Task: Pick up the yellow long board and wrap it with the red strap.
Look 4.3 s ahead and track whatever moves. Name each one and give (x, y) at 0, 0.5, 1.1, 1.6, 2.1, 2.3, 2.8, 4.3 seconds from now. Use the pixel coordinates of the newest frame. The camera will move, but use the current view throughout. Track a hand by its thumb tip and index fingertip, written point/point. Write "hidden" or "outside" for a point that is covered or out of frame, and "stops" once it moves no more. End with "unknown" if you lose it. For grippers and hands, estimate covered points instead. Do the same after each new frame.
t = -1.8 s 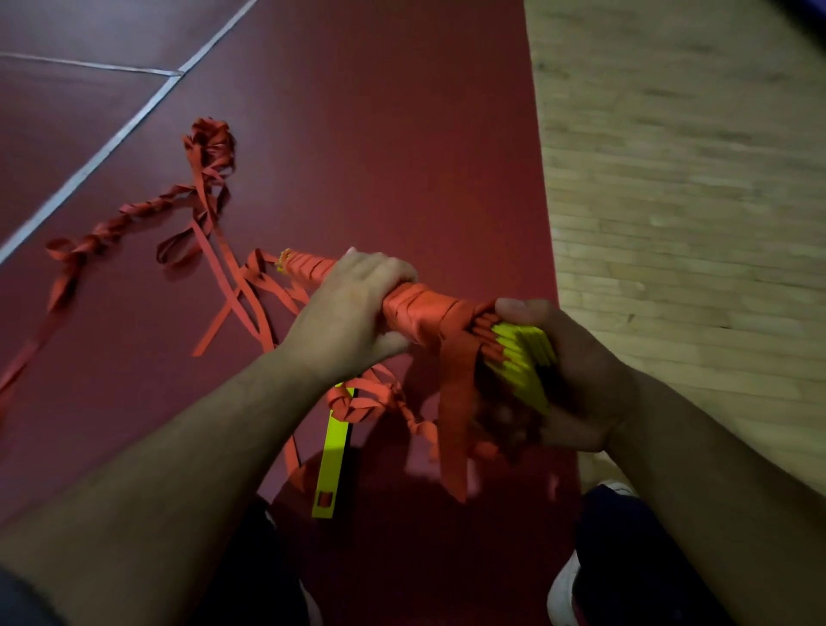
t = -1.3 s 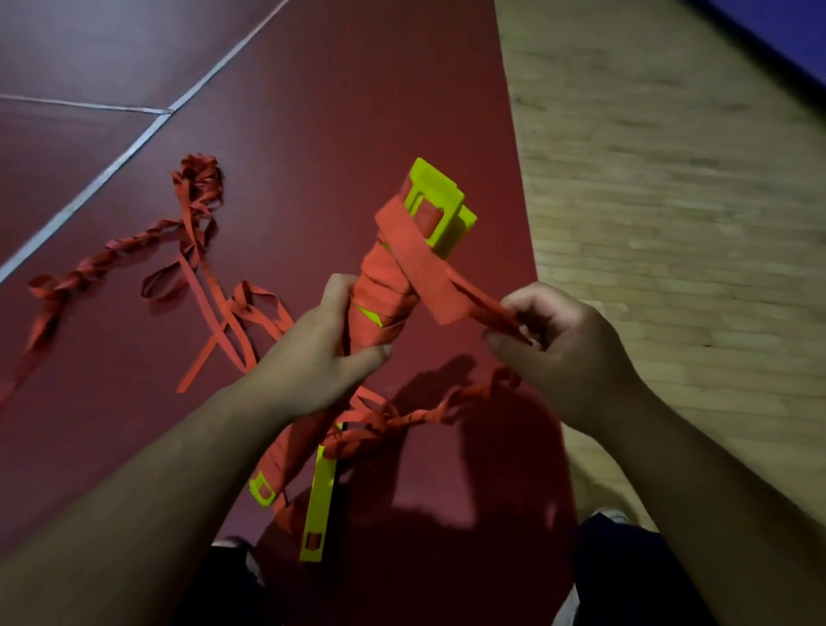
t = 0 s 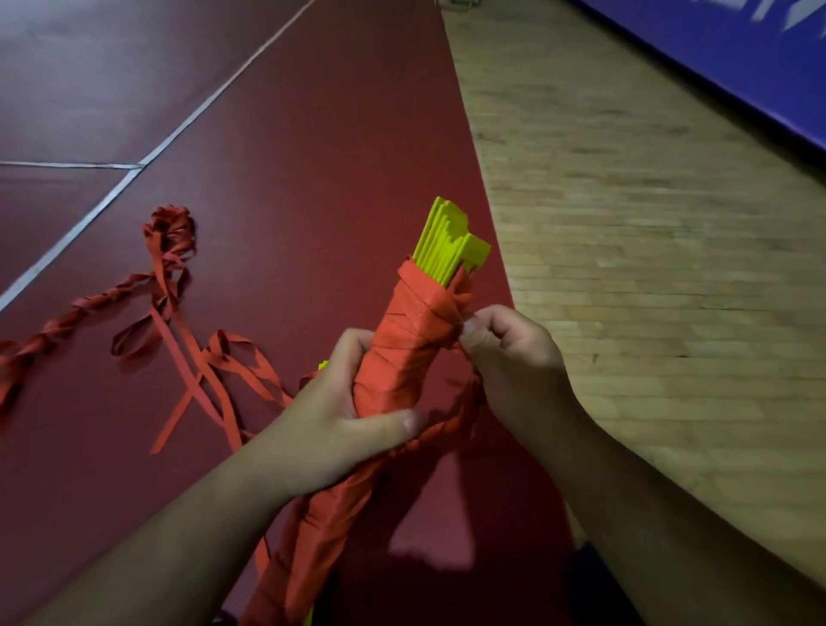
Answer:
bundle of yellow slats wrapped in red strap: (381, 394) (367, 402) (358, 391) (350, 377) (345, 398) (343, 405) (308, 399) hidden
long red strap: (470, 361) (458, 361) (445, 388) (418, 370) (425, 366) (426, 363) (426, 385) hidden
left hand: (420, 403)/(398, 357) (362, 344)/(396, 343) (399, 347)/(391, 312) (347, 320)/(360, 294) (362, 324)/(379, 309) (337, 310)/(352, 293) (313, 311)/(331, 301) unknown
right hand: (460, 319)/(465, 347) (433, 370)/(449, 366) (429, 351)/(422, 375) (416, 365)/(431, 391) (416, 370)/(448, 395) (419, 369)/(432, 386) (419, 396)/(428, 383) unknown

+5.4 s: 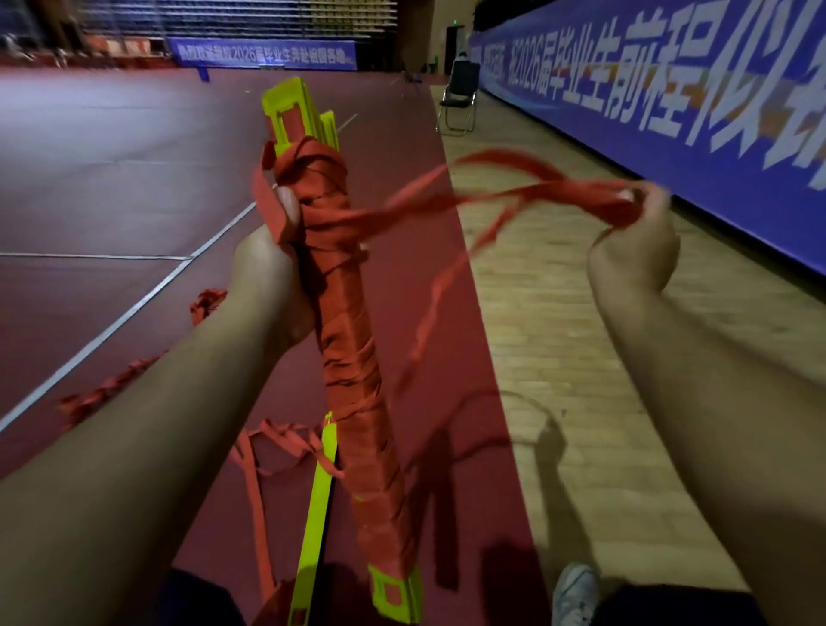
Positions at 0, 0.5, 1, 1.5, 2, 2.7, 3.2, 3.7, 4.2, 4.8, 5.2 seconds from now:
bundle of yellow slats wrapped in red strap: hidden hidden (351, 371) (341, 388) (331, 390) (321, 413) (323, 400) (327, 384) (348, 396) (338, 398) (334, 400)
long red strap: hidden hidden (503, 432) (386, 371) (408, 385) (402, 384) (378, 427) (379, 410) (387, 430) (376, 444) (370, 434)

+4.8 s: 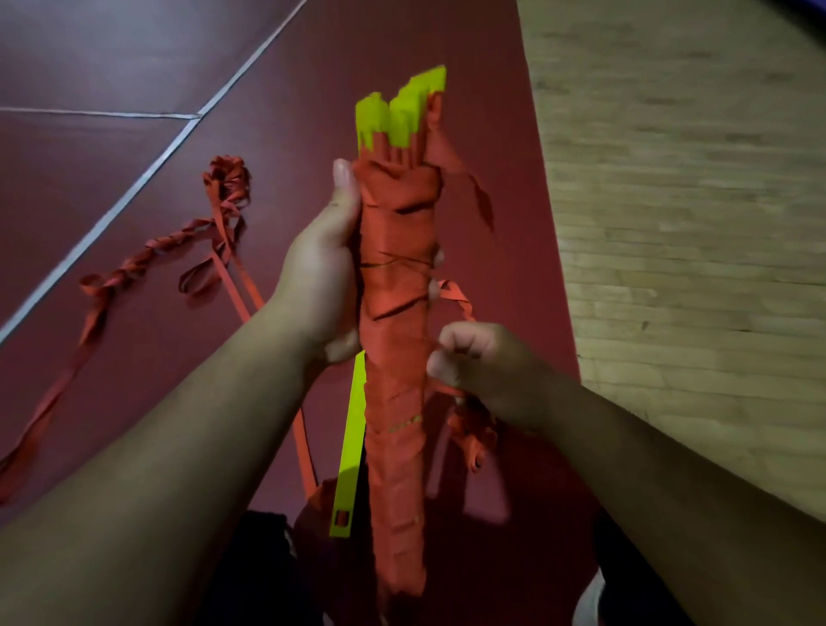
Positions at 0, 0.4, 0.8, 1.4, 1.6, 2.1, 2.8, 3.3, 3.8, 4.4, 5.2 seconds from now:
bundle of yellow slats wrapped in red strap: (395, 329) (386, 325) (382, 317) (390, 332) (386, 315) (409, 329) (377, 336) (391, 371) (382, 341) (374, 357) (386, 365)
long red strap: (454, 400) (447, 389) (450, 386) (453, 440) (459, 434) (482, 448) (468, 430) (485, 348) (440, 401) (459, 358) (437, 386)
left hand: (342, 160)/(436, 208) (269, 145)/(370, 179) (381, 163)/(399, 188) (451, 244)/(420, 243) (406, 181)/(403, 208) (437, 226)/(432, 261) (365, 188)/(395, 239) (373, 238)/(395, 287) (403, 278)/(386, 295) (373, 267)/(394, 292) (357, 261)/(395, 290)
right hand: (415, 358)/(445, 369) (408, 329)/(427, 352) (410, 338)/(440, 343) (388, 375)/(447, 380) (396, 368)/(418, 376) (392, 368)/(430, 362) (413, 379)/(425, 391) (377, 393)/(384, 394) (432, 408)/(451, 412) (457, 339)/(474, 371) (417, 393)/(423, 420)

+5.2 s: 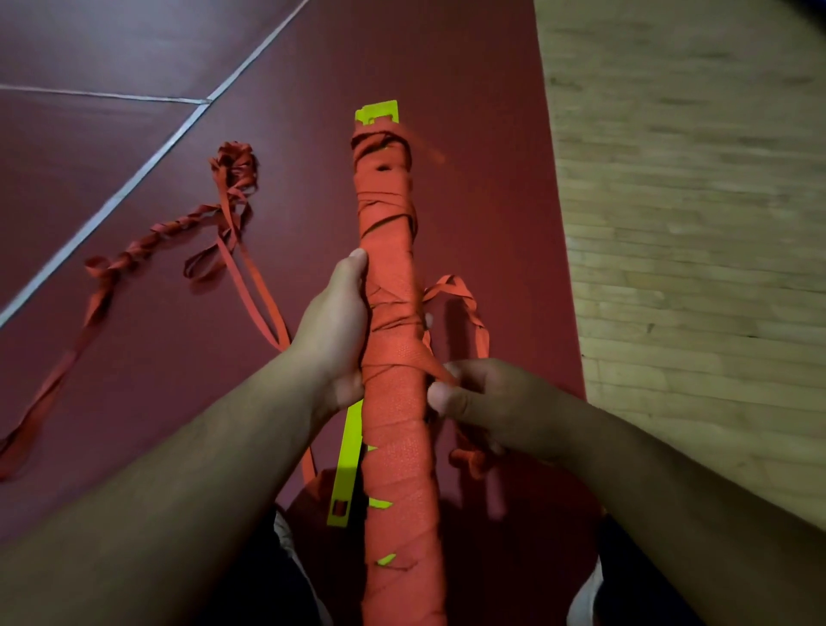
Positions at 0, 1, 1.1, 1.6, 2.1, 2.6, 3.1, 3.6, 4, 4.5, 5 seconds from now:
bundle of yellow slats wrapped in red strap: (392, 355) (373, 351) (373, 353) (372, 330) (389, 300) (336, 327) (328, 112) hidden hidden (257, 44) (185, 23)
long red strap: (445, 377) (452, 386) (450, 394) (458, 412) (437, 358) (428, 374) (558, 265) hidden hidden (588, 34) (518, 217)
left hand: (368, 248)/(404, 279) (396, 293)/(397, 312) (401, 297)/(400, 315) (404, 280)/(403, 293) (440, 257)/(429, 275) (370, 239)/(376, 261) outside unknown
right hand: (424, 383)/(429, 411) (456, 374)/(463, 396) (459, 400)/(467, 402) (464, 403)/(471, 411) (390, 389)/(396, 382) (439, 384)/(458, 393) (496, 151)/(509, 236) (569, 187)/(600, 235) unknown

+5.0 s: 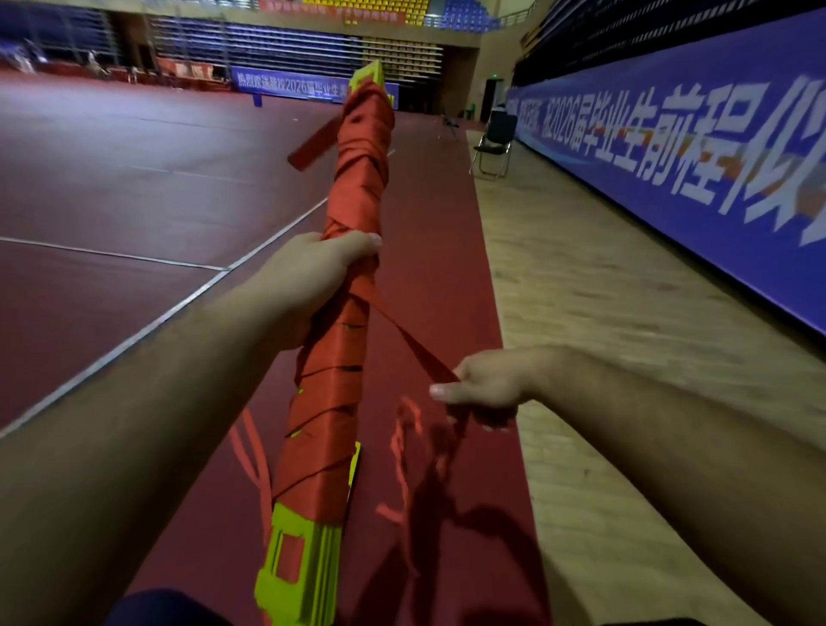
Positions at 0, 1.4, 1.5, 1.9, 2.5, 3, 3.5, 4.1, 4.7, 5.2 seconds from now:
bundle of yellow slats wrapped in red strap: (336, 329) (353, 421) (355, 427) (361, 439) (370, 452) (385, 442) (388, 427) (395, 431) (399, 446) (396, 441)
long red strap: (445, 387) (465, 444) (466, 456) (436, 460) (426, 467) (415, 476) (425, 524) (430, 521) (426, 523) (444, 525)
left hand: (382, 240)/(377, 257) (369, 354)/(375, 363) (370, 366)/(377, 375) (376, 396)/(379, 405) (384, 400)/(391, 418) (374, 392)/(403, 418) (396, 390)/(404, 405) (402, 397)/(411, 407) (419, 418)/(418, 427) (407, 394)/(414, 414)
right hand: (429, 386)/(459, 420) (443, 405)/(455, 434) (441, 418)/(452, 444) (432, 457)/(435, 465) (427, 464)/(440, 483) (414, 465)/(418, 489) (407, 463)/(400, 494) (407, 469)/(407, 488) (394, 486)/(402, 499) (401, 484)/(407, 494)

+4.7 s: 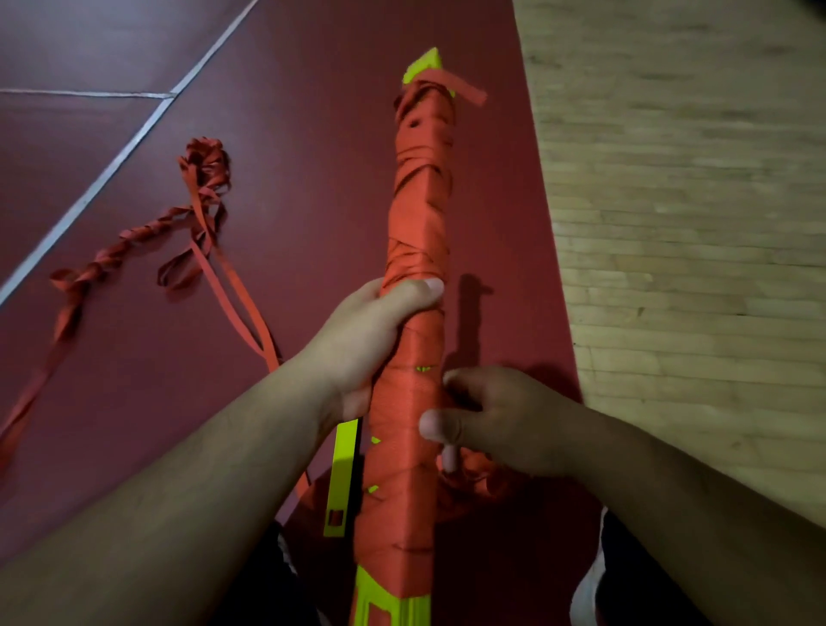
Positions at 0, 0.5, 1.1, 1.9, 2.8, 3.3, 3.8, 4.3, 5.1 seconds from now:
bundle of yellow slats wrapped in red strap: (410, 336) (404, 331) (385, 325) (403, 345) (388, 349) (401, 332) (387, 330) (394, 333) (384, 332)
long red strap: (467, 471) (497, 469) (500, 475) (468, 417) (493, 455) (447, 424) (487, 472) (493, 469) (477, 421)
left hand: (442, 288)/(440, 300) (414, 249)/(432, 280) (338, 225)/(407, 255) (430, 270)/(423, 299) (367, 240)/(397, 284) (414, 257)/(418, 294) (398, 257)/(399, 278) (381, 251)/(401, 281) (376, 256)/(408, 276)
right hand: (406, 419)/(422, 426) (418, 407)/(429, 416) (450, 412)/(428, 413) (407, 432)/(425, 424) (435, 389)/(437, 409) (410, 431)/(429, 410) (442, 401)/(411, 381) (413, 425)/(425, 440) (466, 377)/(454, 437)

